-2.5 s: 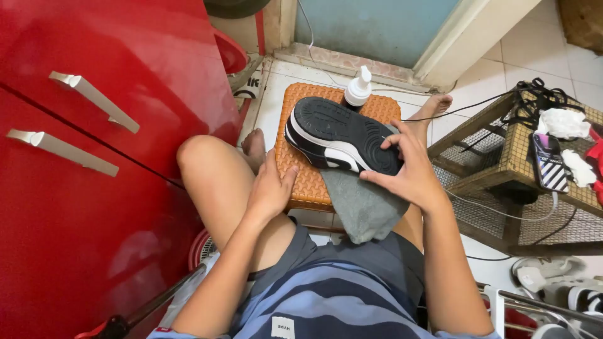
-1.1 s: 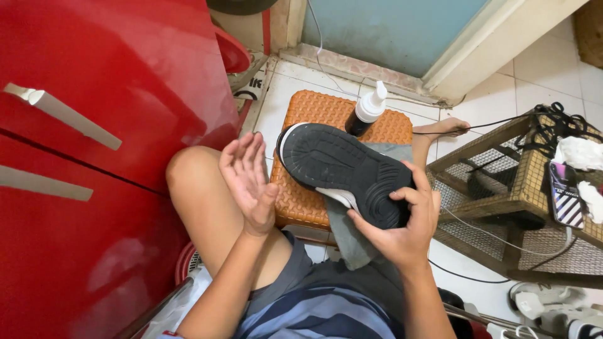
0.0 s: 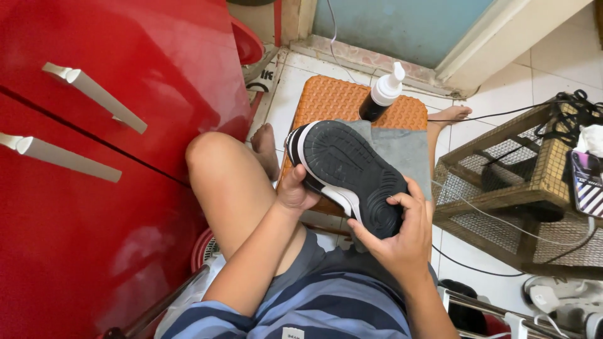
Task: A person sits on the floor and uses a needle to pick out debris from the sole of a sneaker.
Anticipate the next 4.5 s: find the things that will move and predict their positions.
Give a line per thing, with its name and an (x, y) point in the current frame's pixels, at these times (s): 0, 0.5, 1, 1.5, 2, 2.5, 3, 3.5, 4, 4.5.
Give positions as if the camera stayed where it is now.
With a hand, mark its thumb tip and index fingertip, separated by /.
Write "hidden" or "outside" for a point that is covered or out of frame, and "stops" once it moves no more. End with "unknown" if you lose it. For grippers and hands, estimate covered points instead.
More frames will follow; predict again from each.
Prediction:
black and white sneaker: (347, 177) (349, 178) (344, 185) (337, 194) (339, 200) (343, 206) (344, 207) (347, 208) (348, 203) (355, 209)
left hand: (304, 167)/(325, 144) (310, 165)/(321, 138) (301, 162)/(321, 133) (285, 162)/(315, 135) (288, 155)/(319, 139) (301, 160)/(333, 142) (305, 160)/(333, 152) (316, 166)/(335, 162) (315, 157)/(335, 153) (321, 164)/(340, 161)
right hand: (353, 223)/(392, 201) (349, 222)/(392, 208) (365, 238)/(390, 216) (403, 206)/(422, 187) (412, 184)/(413, 186) (396, 177)/(403, 168) (413, 204)/(418, 199) (405, 198)/(409, 194) (404, 174)/(406, 171) (399, 177)/(402, 179)

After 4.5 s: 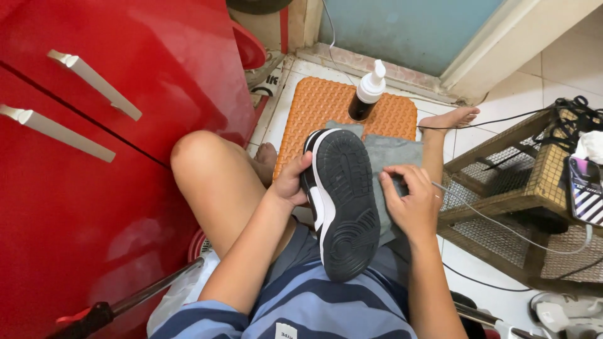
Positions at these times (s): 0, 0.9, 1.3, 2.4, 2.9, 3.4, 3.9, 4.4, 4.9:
black and white sneaker: (342, 202) (338, 209) (338, 209) (307, 221) (323, 223) (321, 224) (306, 219) (313, 213) (317, 213)
thin metal needle pick: (415, 189) (407, 192) (413, 202) hidden (377, 201) (373, 210) (378, 193) (350, 197) (351, 193)
left hand: (310, 157)/(330, 155) (306, 165)/(319, 156) (305, 153)/(322, 143) (270, 167)/(306, 152) (273, 179)/(287, 124) (273, 189)/(311, 137) (268, 205)/(331, 176) (272, 207)/(320, 172) (273, 198)/(315, 168)
right hand: (383, 170)/(385, 171) (371, 187)/(377, 183) (369, 194)/(375, 189) (396, 196)/(398, 195) (344, 207)/(356, 183) (331, 213)/(346, 188) (353, 202)/(356, 177) (341, 194)/(335, 189) (342, 193)/(335, 185)

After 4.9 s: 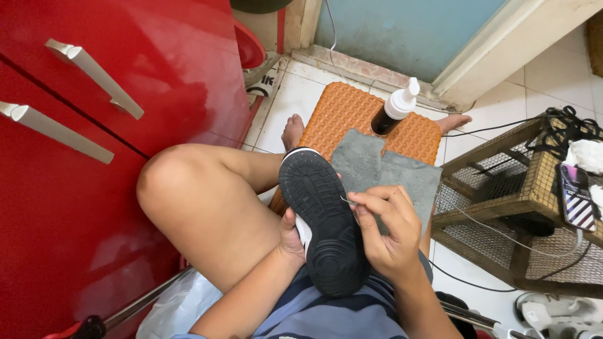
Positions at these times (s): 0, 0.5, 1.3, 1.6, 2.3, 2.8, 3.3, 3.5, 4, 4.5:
black and white sneaker: (323, 221) (323, 221) (325, 219) (324, 219) (322, 217) (325, 222) (329, 230) (329, 241) (310, 237) (319, 232)
thin metal needle pick: (369, 204) (361, 209) (367, 208) (376, 208) (389, 212) (395, 214) (415, 220) (409, 215) (400, 184) (402, 187)
left hand: (279, 206)/(320, 174) (262, 204)/(295, 177) (255, 210)/(288, 181) (255, 213)/(289, 183) (289, 215)/(329, 177) (290, 217)/(330, 171) (293, 235)/(345, 188) (286, 241)/(344, 191) (266, 241)/(323, 186) (277, 235)/(338, 183)
right hand: (360, 204)/(353, 196) (351, 208)/(341, 202) (354, 210)/(345, 204) (364, 210)/(354, 203) (375, 213)/(363, 208) (378, 214)/(366, 210) (401, 218)/(389, 212) (395, 212)/(382, 207) (371, 183)/(373, 174) (373, 182)/(373, 174)

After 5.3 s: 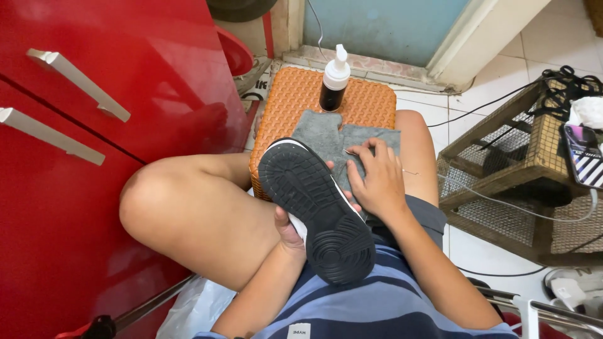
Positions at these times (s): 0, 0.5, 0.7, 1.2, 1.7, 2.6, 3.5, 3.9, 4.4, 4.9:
black and white sneaker: (317, 211) (315, 210) (319, 212) (319, 211) (320, 215) (322, 214) (325, 211) (327, 210) stops
thin metal needle pick: (379, 161) (392, 161) (400, 173) (379, 195) (381, 196) (379, 195) (374, 195) (377, 194) (380, 195) (382, 195)
left hand: (272, 216)/(329, 162) (280, 209)/(322, 165) (284, 216)/(326, 167) (286, 230)/(339, 172) (274, 216)/(312, 179) (277, 225)/(313, 190) (276, 232)/(310, 198) (276, 229)/(310, 195) (281, 227)/(312, 194) (283, 227)/(313, 194)
right hand: (350, 163)/(350, 153) (384, 161)/(361, 146) (381, 176)/(369, 166) (361, 199)/(353, 200) (365, 198)/(354, 198) (371, 196)/(353, 194) (372, 196)/(349, 191) (371, 197)/(350, 191) (372, 196)/(353, 190) (373, 196)/(356, 191)

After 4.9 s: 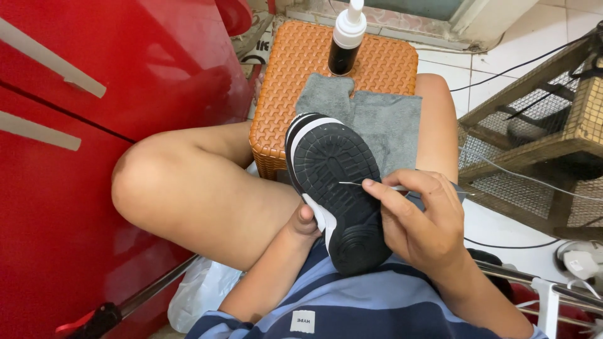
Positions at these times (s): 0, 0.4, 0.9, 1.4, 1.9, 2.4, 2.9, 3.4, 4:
left hand: (286, 209)/(319, 173) (287, 209)/(319, 173) (305, 210)/(340, 169) (306, 211)/(341, 167) (308, 212)/(341, 169) (309, 213)/(342, 171) (309, 214)/(343, 171) (314, 216)/(347, 170) (317, 216)/(346, 171)

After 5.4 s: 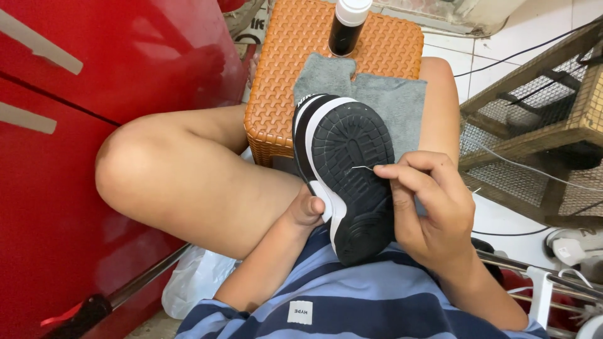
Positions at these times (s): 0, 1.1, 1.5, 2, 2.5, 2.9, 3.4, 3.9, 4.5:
black and white sneaker: (346, 177) (351, 176) (348, 176) (328, 171) (346, 162) (360, 159) (352, 158) (353, 158) (362, 159)
thin metal needle pick: (411, 177) (420, 173) (421, 175) (426, 176) (402, 179) (405, 166) (396, 168) (397, 170) (403, 167)
left hand: (322, 205)/(352, 157) (333, 208)/(353, 156) (331, 208)/(349, 157) (316, 204)/(324, 149) (315, 188)/(325, 139) (329, 193)/(292, 150) (362, 205)/(350, 188) (369, 187)/(349, 165) (339, 167)/(345, 161)
right hand: (401, 175)/(384, 166) (410, 169)/(391, 166) (410, 173)/(394, 169) (414, 177)/(401, 172) (335, 209)/(372, 179) (355, 177)/(382, 169) (351, 183)/(372, 173) (350, 181)/(373, 174) (354, 178)/(382, 174)

